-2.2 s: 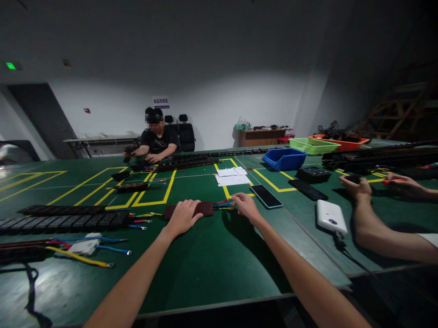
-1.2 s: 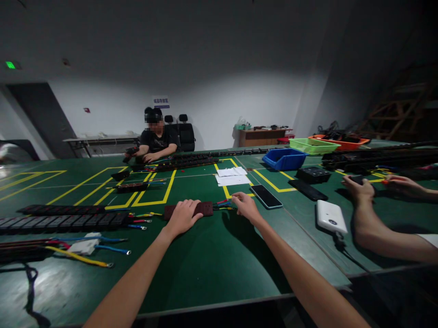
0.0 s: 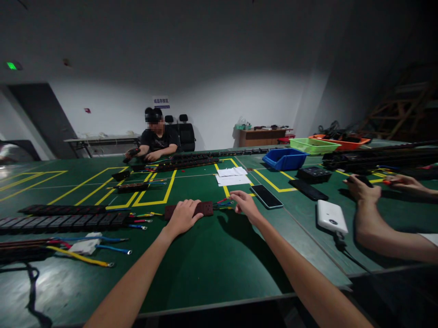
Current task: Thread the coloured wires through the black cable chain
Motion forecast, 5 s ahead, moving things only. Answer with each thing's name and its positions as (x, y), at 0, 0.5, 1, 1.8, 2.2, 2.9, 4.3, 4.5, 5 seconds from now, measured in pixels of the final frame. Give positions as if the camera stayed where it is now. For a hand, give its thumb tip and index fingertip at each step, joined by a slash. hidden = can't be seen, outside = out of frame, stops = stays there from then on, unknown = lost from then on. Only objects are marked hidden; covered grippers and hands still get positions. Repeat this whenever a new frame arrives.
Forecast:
right hand: (232, 196)/(229, 194) (235, 198)/(233, 199) (235, 201)/(234, 202) (232, 196)/(230, 199) (234, 200)/(234, 202) (232, 198)/(231, 198) stops

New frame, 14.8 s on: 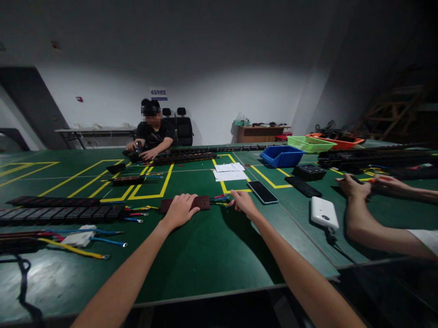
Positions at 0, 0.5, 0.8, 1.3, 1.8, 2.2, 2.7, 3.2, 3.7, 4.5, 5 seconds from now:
right hand: (231, 191)/(229, 197) (231, 192)/(229, 199) (229, 190)/(227, 190) (231, 191)/(228, 192) (233, 191)/(230, 193) (230, 193)/(228, 195) (231, 194)/(229, 200) (229, 193)/(228, 198) (229, 190)/(226, 189) (230, 195)/(229, 200) (229, 196)/(230, 203)

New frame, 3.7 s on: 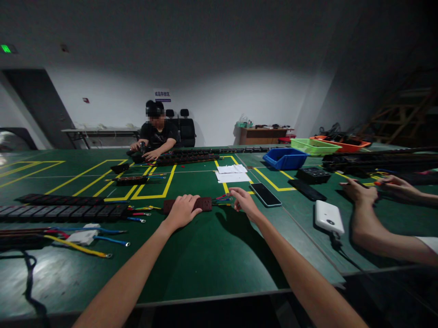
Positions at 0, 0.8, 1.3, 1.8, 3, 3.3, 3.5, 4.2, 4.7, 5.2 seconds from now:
right hand: (232, 192)/(228, 190) (232, 197)/(231, 202) (232, 198)/(233, 205) (231, 197)/(231, 200) stops

